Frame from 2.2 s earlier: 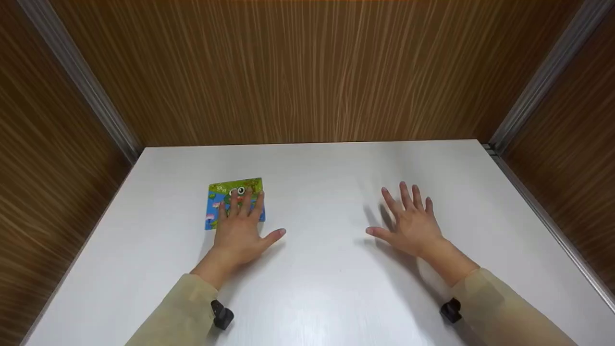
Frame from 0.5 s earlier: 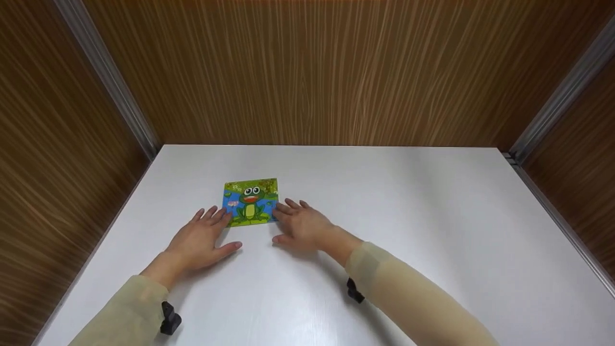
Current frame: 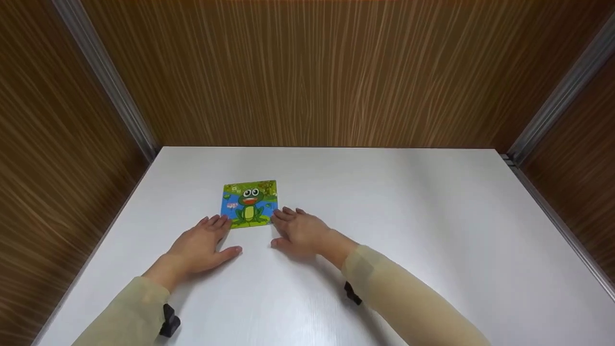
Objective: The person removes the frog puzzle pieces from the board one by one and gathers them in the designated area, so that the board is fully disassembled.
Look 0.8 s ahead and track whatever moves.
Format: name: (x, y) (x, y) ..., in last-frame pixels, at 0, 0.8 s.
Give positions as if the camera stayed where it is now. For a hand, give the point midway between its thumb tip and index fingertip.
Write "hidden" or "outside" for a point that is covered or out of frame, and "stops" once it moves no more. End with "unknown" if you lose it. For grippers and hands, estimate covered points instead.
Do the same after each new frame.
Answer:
frog puzzle board: (250, 204) (275, 213)
green and blue corner puzzle piece: (234, 192) (258, 199)
puzzle piece with frog eyes: (251, 191) (275, 199)
green foliage corner puzzle piece: (267, 190) (292, 198)
left hand: (241, 232) (265, 243)
right hand: (278, 227) (305, 236)

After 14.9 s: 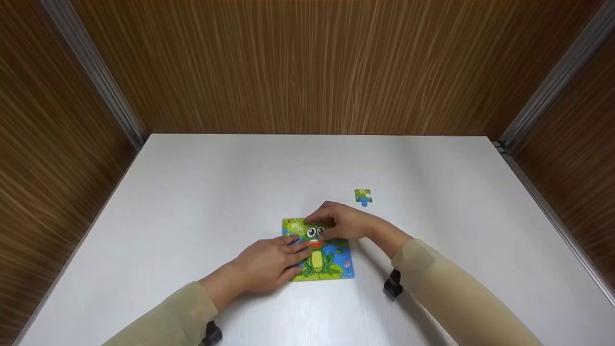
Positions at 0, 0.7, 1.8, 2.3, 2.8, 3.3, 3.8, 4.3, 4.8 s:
right hand: (316, 229) (316, 231) (316, 230) (315, 232) (314, 226) (317, 228) (318, 229) (319, 229) (327, 217)

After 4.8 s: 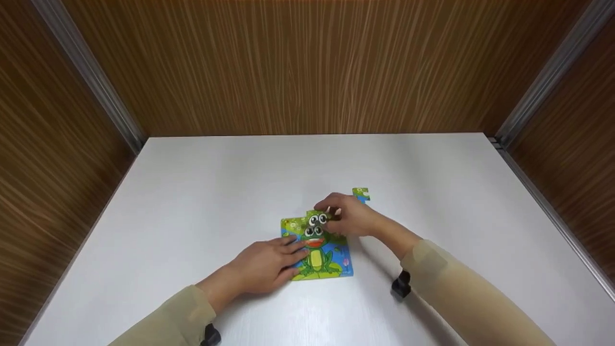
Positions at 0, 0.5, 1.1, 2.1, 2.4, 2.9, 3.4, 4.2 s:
puzzle piece with frog eyes: (318, 218) (353, 193) (384, 189) (386, 193) stops
right hand: (325, 215) (364, 192) (395, 189) (396, 191) (400, 191) (402, 191) (393, 187) (337, 220)

